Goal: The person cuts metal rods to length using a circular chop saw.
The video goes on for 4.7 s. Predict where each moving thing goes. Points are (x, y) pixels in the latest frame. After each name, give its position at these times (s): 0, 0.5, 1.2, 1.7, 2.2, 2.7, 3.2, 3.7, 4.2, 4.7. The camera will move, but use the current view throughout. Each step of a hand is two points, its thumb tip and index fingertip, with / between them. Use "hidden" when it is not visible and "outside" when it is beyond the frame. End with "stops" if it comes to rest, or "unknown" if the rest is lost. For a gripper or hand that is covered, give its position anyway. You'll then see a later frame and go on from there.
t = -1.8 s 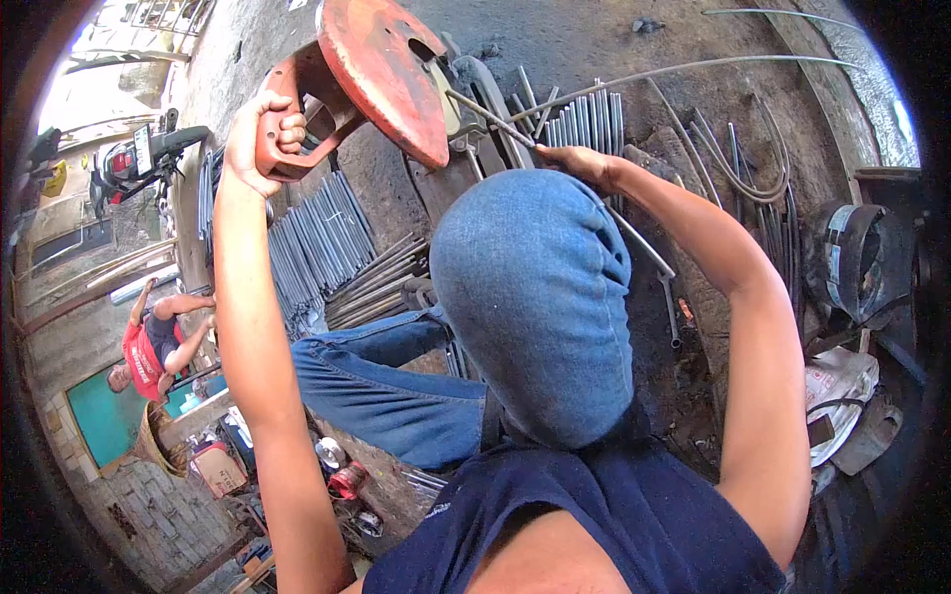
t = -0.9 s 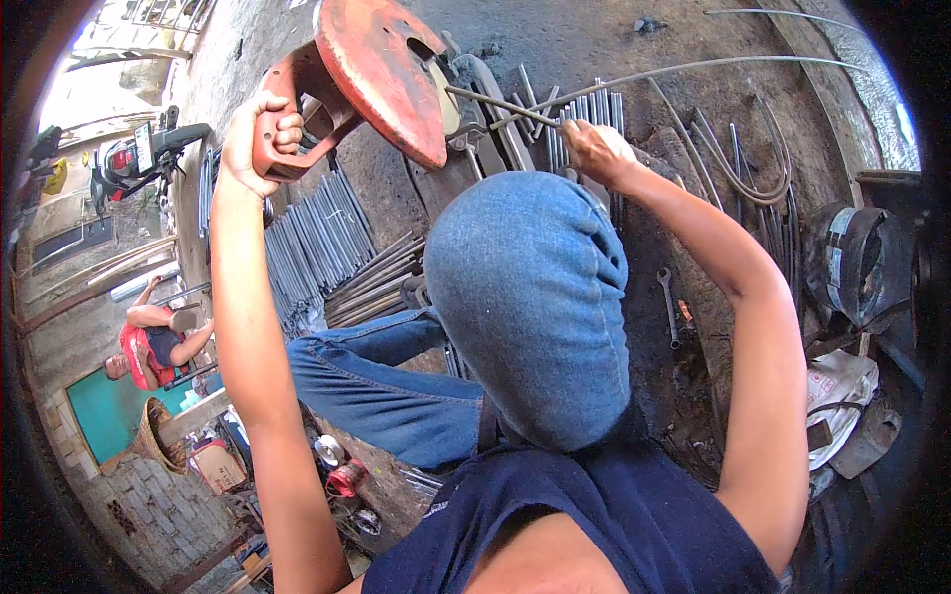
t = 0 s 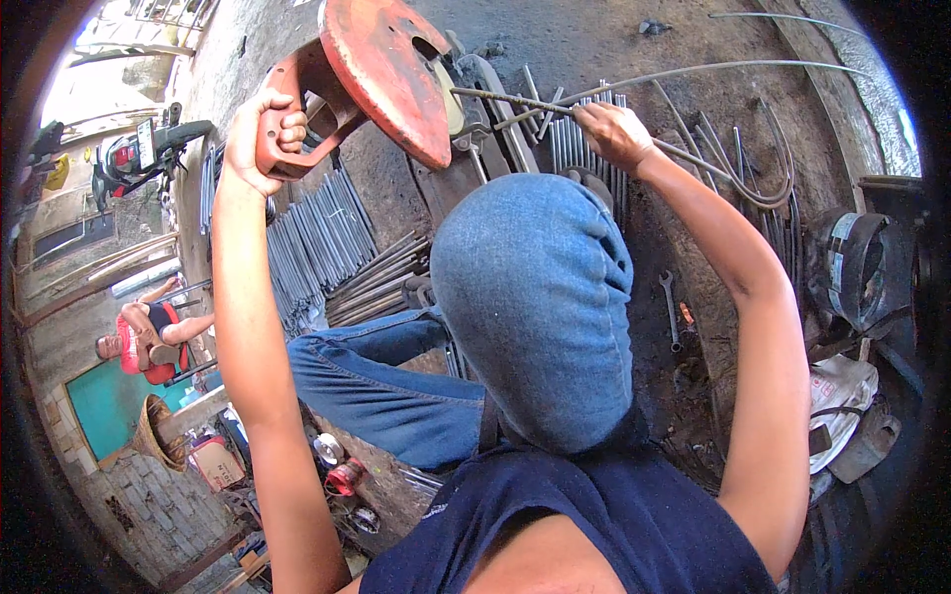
short metal rod: (597, 120) (674, 49) (787, 28) (829, 89) (661, 138) (591, 143) (585, 143) (591, 127) (588, 120) (576, 136)
left hand: (286, 95)/(282, 110) (287, 93)/(286, 105) (293, 90)/(292, 103) (291, 91)/(297, 98) (292, 85)/(298, 95) (293, 88)/(291, 103) stops
right hand: (588, 128)/(582, 117) (705, 30)/(693, 36) (806, 47)/(792, 38) (823, 84)/(821, 69) (665, 157)/(669, 147) (592, 146)/(602, 159) (567, 145)/(573, 144) (579, 131)/(577, 124) (576, 124)/(561, 103) (568, 140)/(569, 137)

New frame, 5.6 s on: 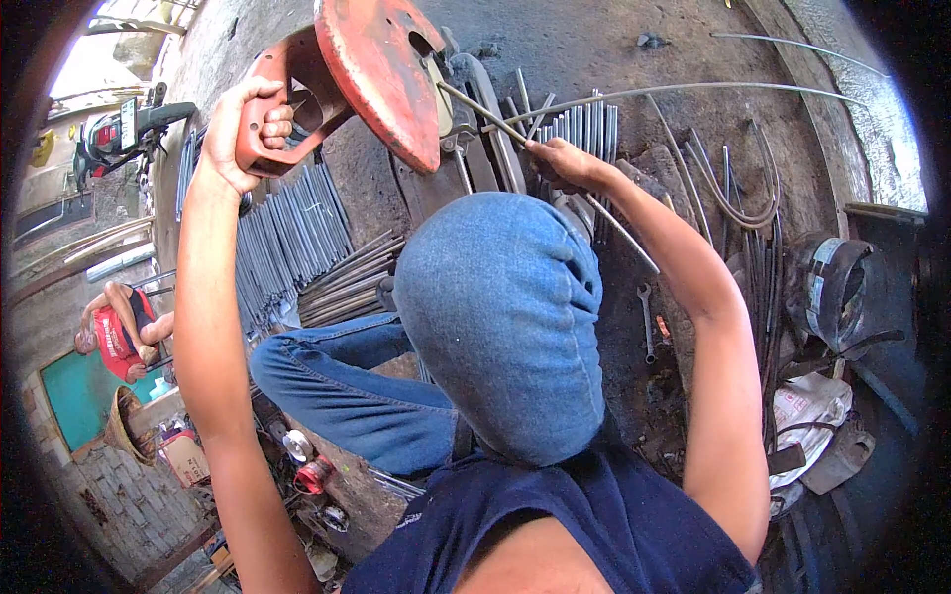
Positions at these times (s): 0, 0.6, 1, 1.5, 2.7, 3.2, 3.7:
short metal rod: (559, 166) (561, 132) (572, 133) (576, 130) (561, 147) (613, 148) (706, 194)
right hand: (527, 142)/(542, 169) (545, 131)/(554, 129) (552, 139)/(550, 121) (564, 137)/(554, 117) (545, 150)/(553, 147) (601, 148)/(607, 140) (703, 193)/(710, 196)

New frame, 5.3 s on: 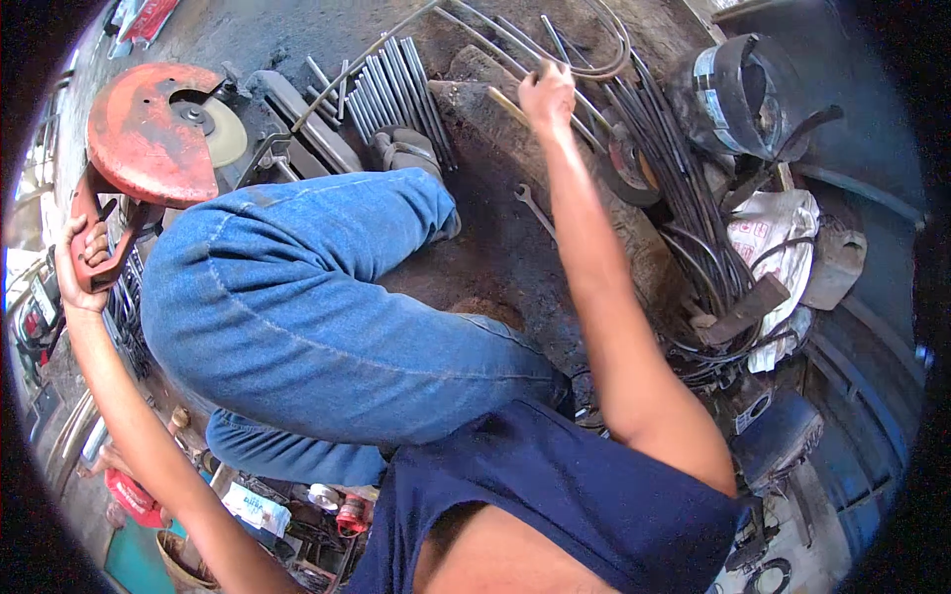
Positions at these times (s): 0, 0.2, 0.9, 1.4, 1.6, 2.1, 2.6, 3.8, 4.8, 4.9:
red chop saw head: (152, 138) (151, 136) (151, 139) (151, 141) (148, 139) (149, 134) (148, 135) (109, 204) stops
short metal rod: (553, 77) (562, 79) (573, 77) (565, 76) (564, 78) (560, 81) (556, 80) hidden (52, 277) (53, 267)
right hand: (523, 80)/(533, 70) (543, 86)/(560, 71) (561, 87)/(562, 74) (557, 89)/(557, 75) (553, 91)/(555, 75) (558, 85)/(557, 80) (553, 83)/(558, 82) unknown

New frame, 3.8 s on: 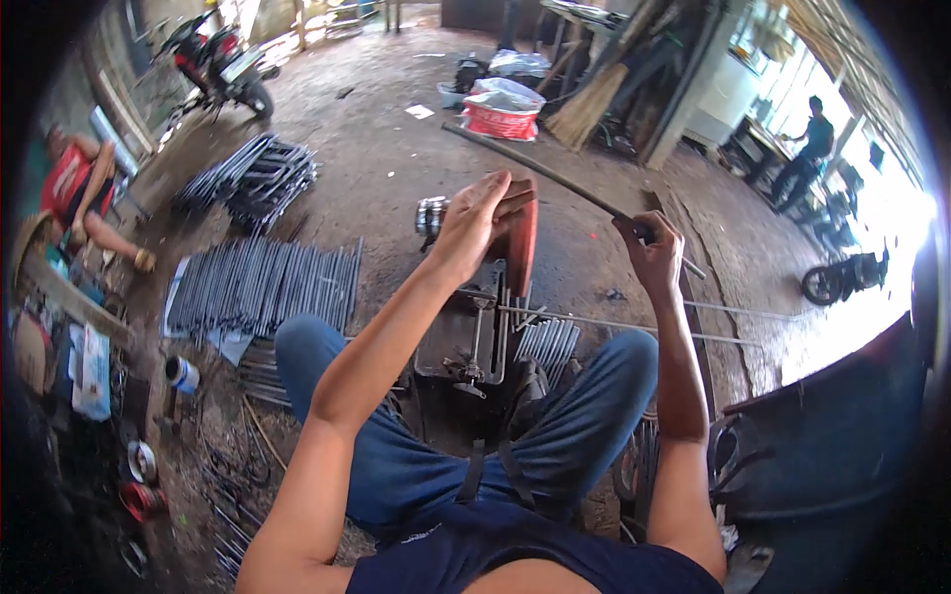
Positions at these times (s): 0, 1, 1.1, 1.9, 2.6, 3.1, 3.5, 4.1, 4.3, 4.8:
short metal rod: (582, 193) (506, 193) (509, 193) (518, 196) (518, 199) (505, 196) (502, 205) (490, 208) (505, 207) (515, 206)
left hand: (504, 174)/(518, 180) (457, 169)/(465, 175) (460, 171)/(469, 176) (472, 183)/(479, 183) (464, 184)/(470, 188) (404, 180)/(418, 182) (378, 193)/(392, 192) (379, 201)/(394, 202) (388, 199)/(401, 205) (392, 201)/(408, 207)
right hand: (620, 224)/(635, 224) (592, 211)/(576, 199) (593, 211)/(577, 200) (603, 211)/(587, 208) (599, 208)/(581, 204) (560, 206)/(545, 196) (522, 204)/(511, 198) (503, 214)/(496, 206) (523, 206)/(515, 205) (539, 204)/(529, 206)

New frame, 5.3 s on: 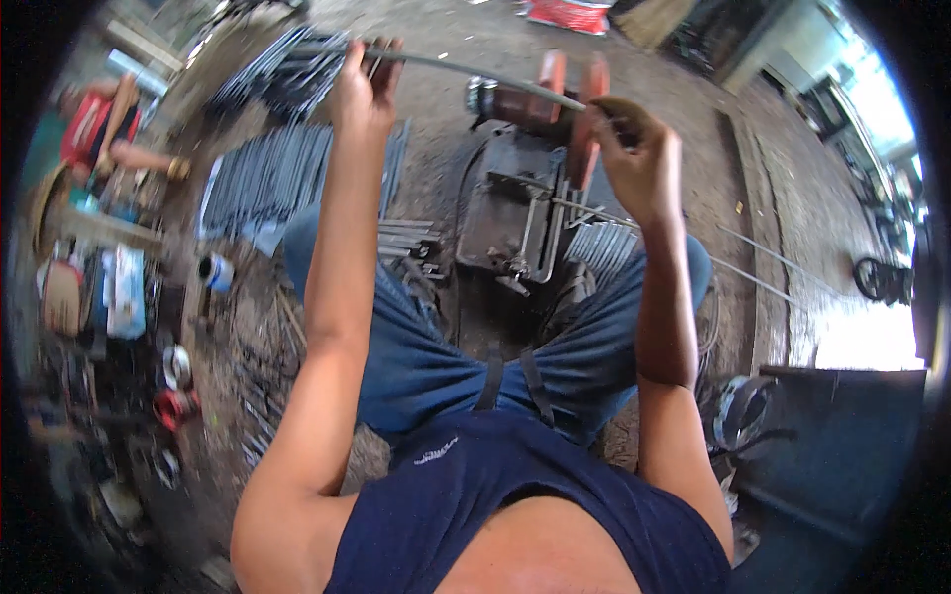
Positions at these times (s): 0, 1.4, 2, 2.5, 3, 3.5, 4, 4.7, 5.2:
red chop saw head: (582, 119) (582, 119) (582, 119) (582, 119) (582, 119) (582, 119) (568, 133) (564, 151) (579, 141)
short metal rod: (475, 71) (353, 247) (357, 252) (353, 249) hidden hidden hidden hidden hidden
long thin metal rod: (691, 249) (691, 249) (691, 249) (691, 249) (691, 249) (691, 249) (691, 249) (662, 246) (598, 211)
left hand: (349, 43)/(367, 41) (197, 225)/(200, 233) (200, 215)/(203, 224) (203, 209)/(201, 221) (242, 165)/(241, 168) (414, 93)/(408, 99) (552, 82)/(543, 69) (554, 74)/(550, 65) (572, 79)/(569, 70)
right hand: (591, 115)/(591, 107) (351, 247)/(357, 247) (357, 253)/(360, 247) (355, 254)/(359, 252) (318, 263)/(327, 258) (741, 114)/(726, 108) (669, 253)/(664, 253) (674, 238)/(671, 239) (582, 192)/(579, 195)

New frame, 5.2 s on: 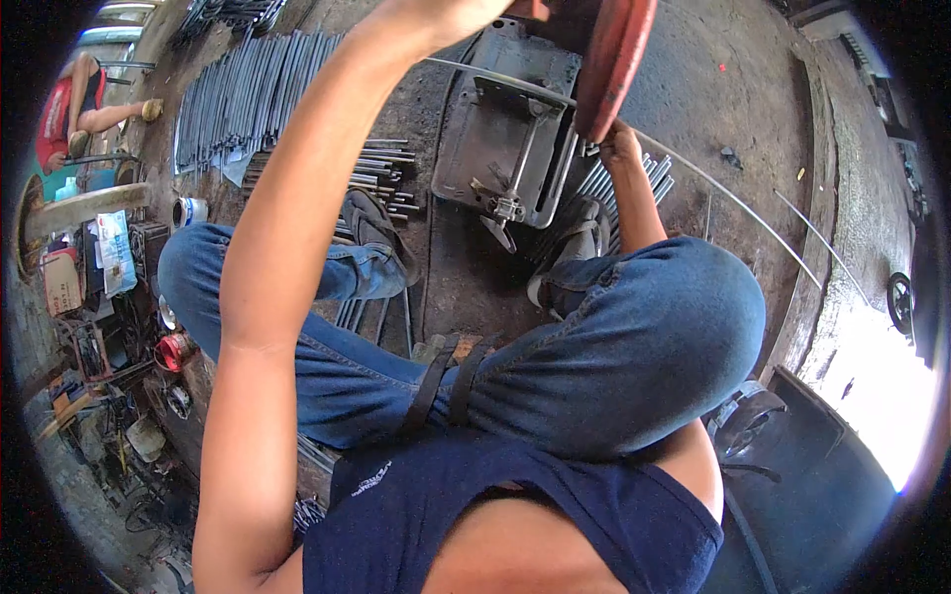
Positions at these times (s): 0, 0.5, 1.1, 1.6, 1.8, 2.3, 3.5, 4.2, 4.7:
red chop saw head: (606, 52) (615, 57) (573, 52) (556, 1) outside (582, 39) (622, 26) stops
short metal measuring rod: hidden hidden (705, 260) (697, 291) (693, 289) hidden (560, 111) (601, 131) (542, 122)
long thin metal rod: (632, 131) (609, 135) (648, 150) stops
left hand: outside outside outside outside outside outside (439, 170)/(439, 172) (453, 143)/(457, 149) (463, 103)/(472, 105)
right hand: (611, 111)/(607, 114) (622, 132)/(617, 139) (620, 156)/(614, 164) (699, 311)/(699, 313) (683, 303)/(691, 305) (702, 316)/(701, 329) (586, 125)/(587, 112) (716, 190)/(717, 184) (845, 118)/(839, 124)

